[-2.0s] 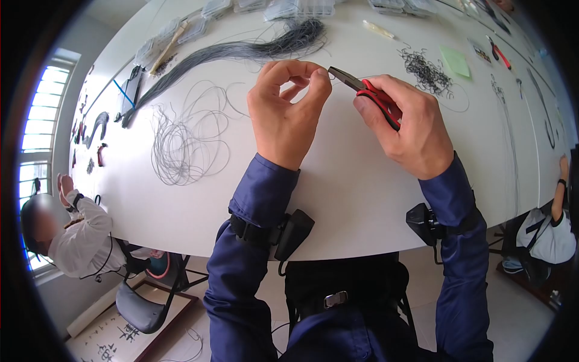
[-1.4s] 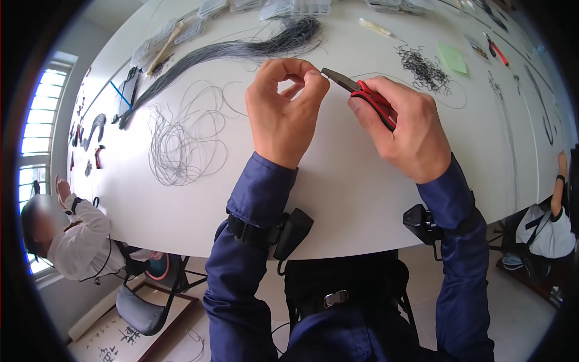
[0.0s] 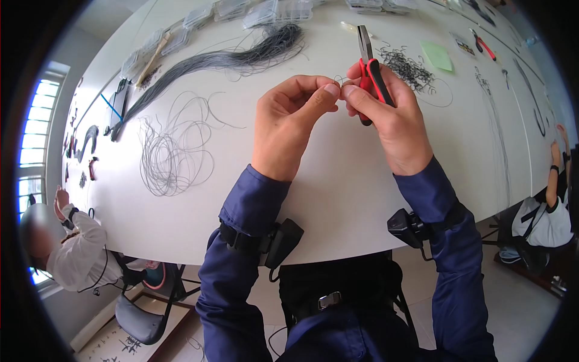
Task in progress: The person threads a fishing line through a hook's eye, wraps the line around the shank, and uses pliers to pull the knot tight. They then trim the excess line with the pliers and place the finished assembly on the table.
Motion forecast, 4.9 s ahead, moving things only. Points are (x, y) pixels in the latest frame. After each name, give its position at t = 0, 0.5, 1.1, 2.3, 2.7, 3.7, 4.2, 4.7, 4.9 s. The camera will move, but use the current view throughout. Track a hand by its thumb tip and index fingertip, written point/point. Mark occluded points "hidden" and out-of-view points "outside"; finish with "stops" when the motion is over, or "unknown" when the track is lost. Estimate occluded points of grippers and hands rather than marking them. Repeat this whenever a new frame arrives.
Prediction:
red and black long-nose pliers: (370, 71) (370, 70) (334, 93) (361, 77) (362, 79) (397, 77) (381, 67) (377, 69) (376, 70)
fishing hook with tied line: (340, 82) (341, 82) (307, 75) (340, 90) (346, 92) (309, 70) (351, 91) (349, 95) (349, 96)
left hand: (330, 88)/(335, 86) (328, 85)/(336, 85) (302, 75)/(298, 74) (327, 90)/(333, 91) (329, 96)/(332, 76) (303, 74)/(297, 74) (340, 100)/(337, 84) (337, 102)/(335, 95) (336, 103)/(333, 96)
right hand: (349, 86)/(349, 77) (349, 84)/(350, 82) (336, 93)/(340, 115) (350, 92)/(343, 87) (362, 89)/(349, 86) (399, 101)/(382, 97) (366, 92)/(361, 78) (364, 96)/(360, 80) (364, 96)/(359, 82)

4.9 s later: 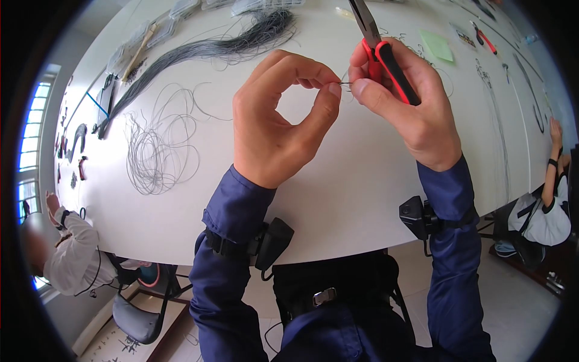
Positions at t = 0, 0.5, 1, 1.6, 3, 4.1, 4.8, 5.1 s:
red and black long-nose pliers: (377, 52) (375, 56) (374, 56) (328, 149) (342, 149) stops
fishing hook with tied line: (345, 83) (344, 85) (346, 85) (308, 58) hidden (479, 65) hidden hidden
left hand: (330, 90)/(326, 83) (327, 92)/(326, 84) (334, 94)/(330, 82) (294, 58)/(294, 58) (374, 169)/(377, 158) (357, 120)/(360, 116) (351, 113)/(353, 111) (347, 111)/(350, 107)
right hand: (362, 83)/(356, 68) (360, 84)/(354, 69) (360, 84)/(354, 69) (338, 160)/(322, 133) unknown

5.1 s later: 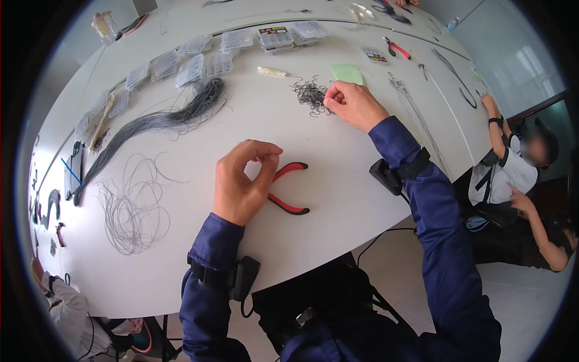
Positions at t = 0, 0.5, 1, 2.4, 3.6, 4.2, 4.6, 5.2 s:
small dark fishing hook: (325, 102) (328, 100) (329, 101) (281, 150) (273, 144) (274, 144) (273, 144) (268, 139)
left hand: (271, 158)/(274, 154) (271, 157)/(272, 153) (271, 158)/(272, 152) (276, 158)/(271, 153) (269, 148)/(265, 147) (267, 148)/(265, 147) (266, 147)/(263, 147) (262, 143)/(260, 146)
right hand: (328, 101)/(331, 101) (329, 100)/(330, 102) (337, 101)/(332, 106) (288, 147)/(289, 160) (280, 147)/(279, 143) (281, 146)/(282, 148) (281, 145)/(281, 147) (291, 126)/(290, 128)

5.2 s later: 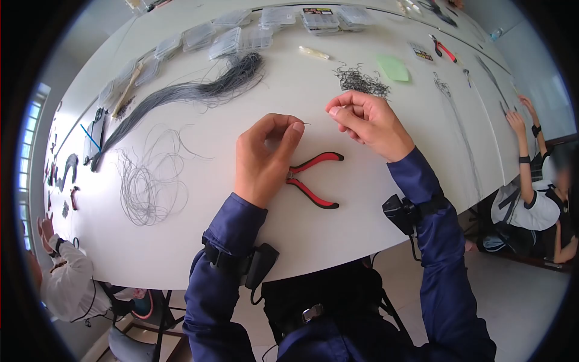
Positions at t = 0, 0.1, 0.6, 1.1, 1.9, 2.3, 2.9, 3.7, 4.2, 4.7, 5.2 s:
small dark fishing hook: (306, 124) (305, 123) (286, 116) (291, 116) (173, 188) (157, 211) (155, 183) (204, 195) (238, 150) stops
loosely coiled gray fishing line: (152, 182) (152, 182) (152, 182) (152, 182) (152, 182) (152, 182) (140, 187) (147, 180) stops
left hand: (299, 127)/(296, 130) (297, 126)/(294, 129) (279, 118)/(277, 121) (283, 119)/(283, 124) (169, 190)/(175, 190) (152, 214)/(158, 215) (166, 197)/(165, 192) (197, 200)/(198, 199) (229, 151)/(231, 149) stops
right hand: (332, 113)/(330, 115) (325, 126)/(322, 124) (289, 132)/(294, 128) (321, 113)/(324, 114) (194, 159)/(202, 151) (190, 155)/(196, 148) (200, 142)/(211, 134) (429, 125)/(433, 111) (429, 91)/(442, 80) (440, 92)/(452, 86) (448, 88)/(460, 84)

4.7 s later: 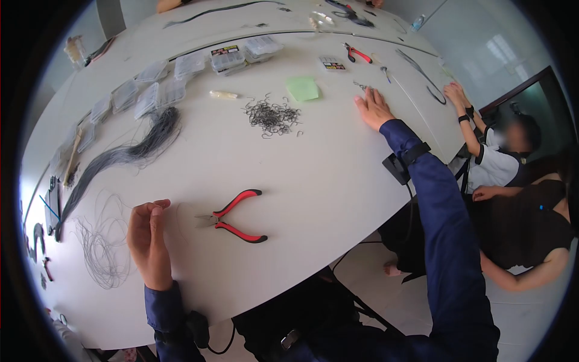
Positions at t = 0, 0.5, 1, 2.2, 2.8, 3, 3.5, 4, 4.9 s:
left hand: (155, 211)/(159, 211) (156, 210)/(160, 211) (158, 210)/(161, 211) (161, 212)/(166, 212) (162, 213)/(166, 211) (162, 212)/(166, 212) (162, 213)/(168, 212) (163, 212)/(169, 211) (169, 213)/(175, 211)
right hand: (354, 99)/(368, 89) (364, 92)/(377, 84) (365, 90)/(379, 81) (405, 183)/(410, 163) (420, 176)/(421, 163) (423, 173)/(424, 163) (417, 169)/(419, 160) (420, 172)/(422, 166) (337, 194)/(346, 164)

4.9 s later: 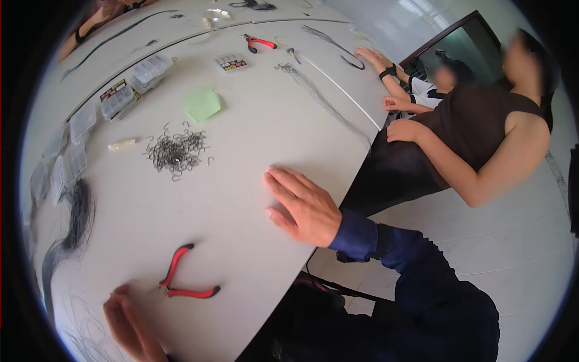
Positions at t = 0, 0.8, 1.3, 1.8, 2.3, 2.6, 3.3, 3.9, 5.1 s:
red and black long-nose pliers: (175, 280) (175, 280) (175, 280) (175, 280) (175, 280) (175, 280) (184, 272) (192, 262) hidden
small dark fishing hook: (124, 291) outside hidden hidden hidden hidden outside (133, 319) (144, 346)
left hand: (123, 301)/(127, 294) outside/(142, 358) outside (244, 346)/(245, 344) (229, 352)/(232, 351) outside outside (128, 325)/(130, 319) (141, 351)/(147, 348)
right hand: (272, 212)/(270, 176) (330, 259)/(327, 259) (307, 265)/(301, 255) (285, 249)/(285, 246) (294, 247)/(293, 244) (332, 305)/(317, 300) (215, 290)/(184, 272) (199, 283)/(187, 264) (145, 291)/(150, 274)

